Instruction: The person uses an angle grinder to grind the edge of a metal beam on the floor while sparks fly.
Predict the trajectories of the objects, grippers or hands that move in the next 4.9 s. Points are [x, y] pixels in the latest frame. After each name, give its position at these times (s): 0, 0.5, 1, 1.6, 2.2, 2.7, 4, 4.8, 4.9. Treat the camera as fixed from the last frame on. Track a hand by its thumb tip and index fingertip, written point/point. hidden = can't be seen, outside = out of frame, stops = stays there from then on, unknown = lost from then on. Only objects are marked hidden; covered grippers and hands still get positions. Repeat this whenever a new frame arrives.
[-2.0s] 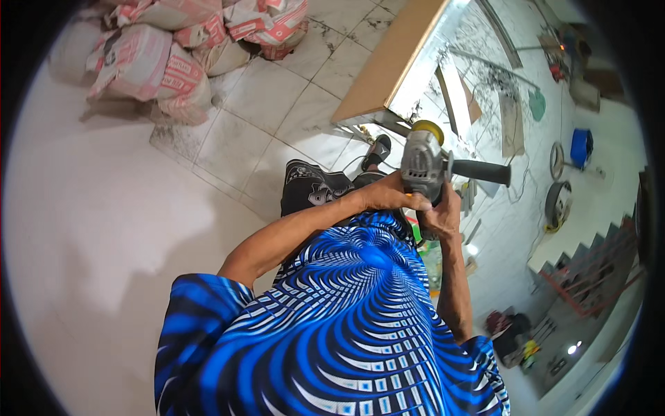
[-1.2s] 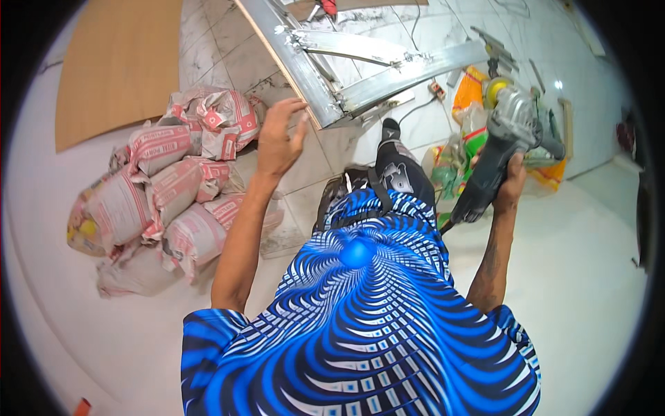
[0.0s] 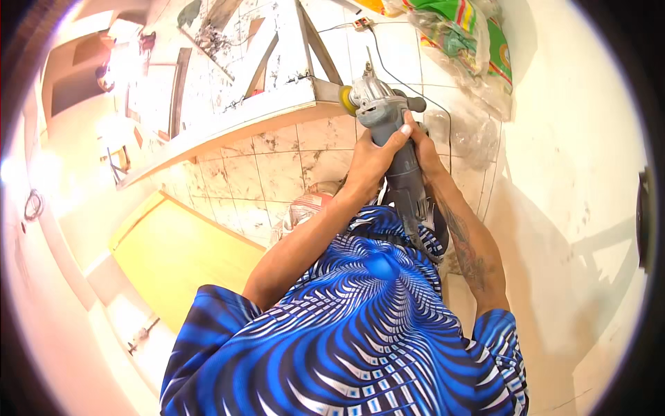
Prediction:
gray angle grinder: [391, 133] [405, 144] [405, 138] [406, 141] [404, 144] [401, 145] [400, 141] stops
left hand: [406, 129]/[393, 128] [426, 141]/[405, 136] [420, 131]/[404, 130] [423, 137]/[408, 129] [420, 137]/[403, 129] stops
right hand: [410, 109]/[382, 119] [430, 126]/[399, 131] [427, 115]/[398, 119] [432, 122]/[404, 122] [425, 122]/[400, 123] [424, 124]/[398, 126] [421, 118]/[397, 118] stops

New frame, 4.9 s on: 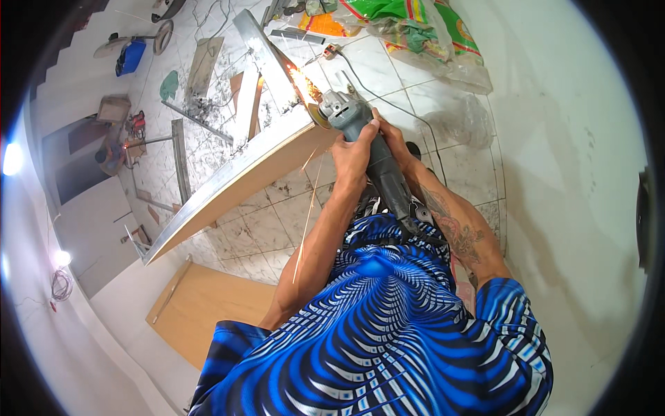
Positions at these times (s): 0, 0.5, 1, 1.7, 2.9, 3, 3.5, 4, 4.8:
left hand: [374, 123]/[364, 127] [370, 119]/[363, 123] [386, 130]/[375, 134] [382, 132]/[373, 134] [374, 127]/[365, 131] [380, 125]/[371, 131] [377, 130]/[365, 132] [380, 133]/[368, 135] [381, 135]/[367, 134]

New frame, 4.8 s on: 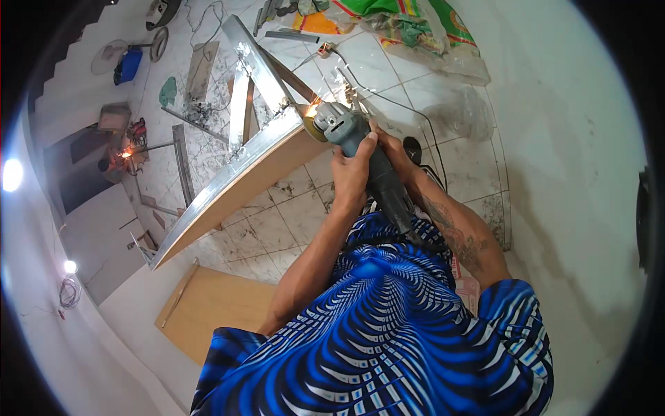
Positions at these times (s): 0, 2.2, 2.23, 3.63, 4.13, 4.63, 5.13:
gray angle grinder: [361, 148] [357, 147] [357, 148] [354, 146] [365, 152] [349, 144] [344, 139]
left hand: [374, 135]/[361, 134] [369, 135]/[358, 135] [369, 135]/[358, 135] [364, 134]/[356, 134] [378, 144]/[367, 147] [362, 135]/[350, 138] [354, 129]/[347, 130]
right hand: [375, 118]/[354, 133] [371, 119]/[346, 135] [371, 119]/[346, 135] [365, 118]/[344, 134] [378, 129]/[358, 144] [362, 119]/[343, 134] [358, 112]/[335, 129]

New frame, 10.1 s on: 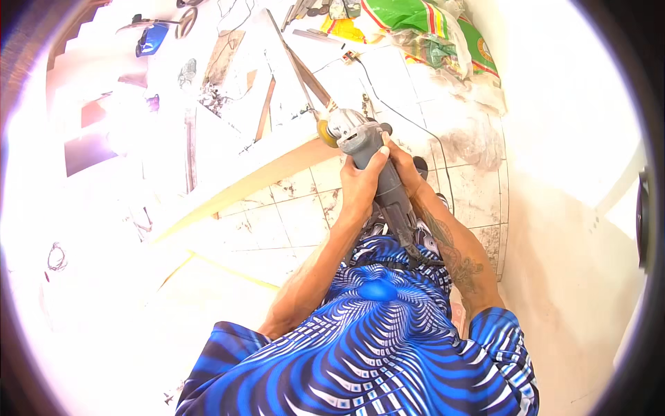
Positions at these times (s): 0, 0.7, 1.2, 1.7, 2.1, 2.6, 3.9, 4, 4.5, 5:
gray angle grinder: [373, 158] [369, 157] [364, 150] [365, 160] [359, 142] [366, 161] stops
left hand: [383, 149]/[374, 146] [382, 146]/[371, 145] [374, 140]/[365, 141] [378, 151]/[368, 148] [371, 134]/[362, 134] [380, 150]/[369, 147] [376, 150]/[365, 148] stops
right hand: [386, 132]/[362, 144] [385, 129]/[361, 143] [377, 124]/[353, 138] [381, 134]/[356, 147] [375, 117]/[349, 131] [381, 137]/[357, 148] [378, 135]/[355, 147] stops

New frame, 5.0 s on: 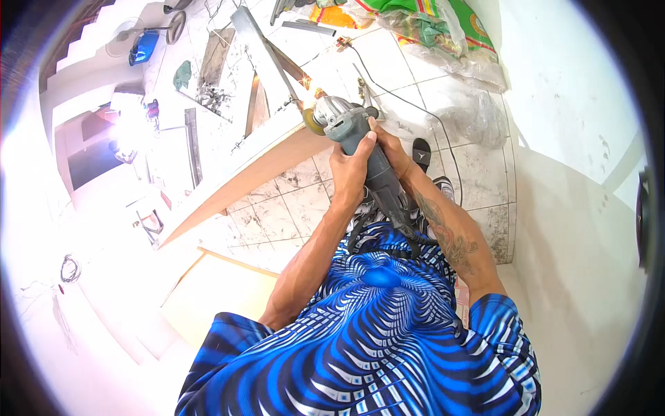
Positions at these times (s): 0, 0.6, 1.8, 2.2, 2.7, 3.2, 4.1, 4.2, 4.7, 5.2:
gray angle grinder: [361, 144] [360, 144] [361, 137] [360, 137] [367, 138] [359, 106] [364, 125] [358, 111] [361, 120] [367, 130]
left hand: [371, 136]/[362, 133] [372, 137]/[362, 132] [372, 130]/[364, 127] [373, 132]/[370, 130] [383, 131]/[375, 124] [368, 97]/[363, 94] [372, 109]/[366, 104] [367, 100]/[363, 99] [372, 108]/[364, 107] [377, 116]/[364, 113]
right hand: [374, 118]/[348, 132] [374, 120]/[350, 133] [376, 113]/[352, 127] [374, 114]/[356, 131] [374, 118]/[364, 131] [362, 83]/[354, 102] [364, 96]/[352, 110] [362, 86]/[351, 101] [366, 94]/[353, 108] [375, 99]/[360, 112]

